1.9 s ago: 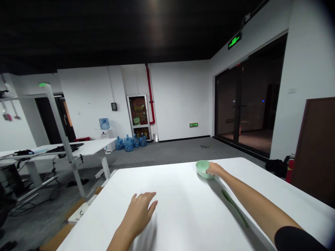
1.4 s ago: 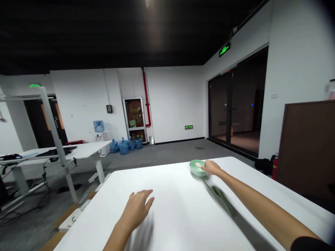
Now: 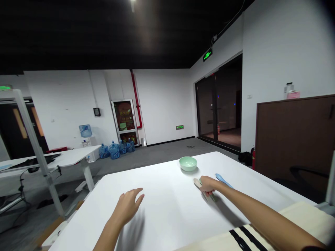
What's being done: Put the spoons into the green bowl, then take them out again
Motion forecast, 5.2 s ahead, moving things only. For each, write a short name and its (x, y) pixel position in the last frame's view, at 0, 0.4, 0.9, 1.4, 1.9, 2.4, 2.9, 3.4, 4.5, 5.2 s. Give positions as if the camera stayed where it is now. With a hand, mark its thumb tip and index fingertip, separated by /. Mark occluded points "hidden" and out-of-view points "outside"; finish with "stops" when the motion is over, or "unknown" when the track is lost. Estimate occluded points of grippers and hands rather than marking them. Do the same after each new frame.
green spoon: (208, 190) (208, 190) (208, 190) (208, 189) (194, 182) (182, 194) stops
right hand: (204, 193)/(207, 194) (204, 195)/(207, 195) (208, 185)/(207, 184) (211, 191)/(211, 190) (196, 184)/(199, 186) (185, 196)/(186, 196) (185, 198)/(187, 198) (182, 175)/(188, 177) (201, 186)/(201, 176) (201, 194)/(204, 190)

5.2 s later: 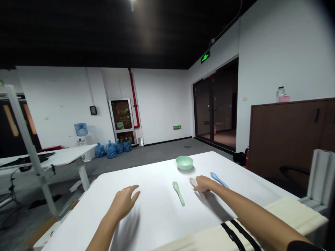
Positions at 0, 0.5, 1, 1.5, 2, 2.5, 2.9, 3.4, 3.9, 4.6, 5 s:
beige spoon: (197, 187) (195, 181) (189, 159) (186, 164) stops
right hand: (195, 192)/(198, 188) (196, 186)/(199, 185) (189, 161)/(191, 161) (184, 163)/(189, 161) (185, 162)/(189, 161) (188, 165)/(191, 161) (194, 179)/(194, 171) (195, 181)/(195, 174) (191, 173)/(193, 171) (187, 164)/(189, 165) (185, 165)/(187, 163)

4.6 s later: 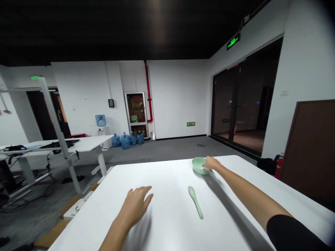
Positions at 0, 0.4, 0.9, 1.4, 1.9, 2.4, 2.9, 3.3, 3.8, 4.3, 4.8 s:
blue spoon: (254, 198) (254, 198) (254, 198) (254, 198) (254, 198) (254, 198) (252, 197) (242, 188) (222, 198) stops
beige spoon: (206, 167) (205, 166) (224, 167) (237, 188) (241, 195) (241, 194) (242, 197) stops
right hand: (206, 167)/(208, 168) (203, 168)/(206, 166) (224, 169)/(232, 179) (241, 194)/(243, 197) (245, 203)/(246, 200) (243, 200)/(247, 199) (253, 199)/(253, 194) (242, 190)/(244, 190) (225, 201)/(228, 201) (224, 204)/(230, 205) (222, 202)/(230, 205)

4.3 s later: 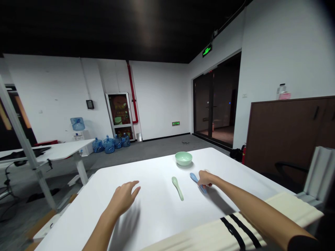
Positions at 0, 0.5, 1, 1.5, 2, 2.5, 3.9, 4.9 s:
beige spoon: (213, 178) (213, 178) (213, 178) (213, 178) (213, 178) (213, 178) (214, 178) (190, 156)
right hand: (199, 186)/(204, 186) (198, 185)/(204, 186) (199, 163)/(201, 158) (205, 167)/(206, 160) (206, 168)/(206, 161) (205, 168)/(206, 161) (214, 181)/(217, 179) (192, 157)/(193, 158)

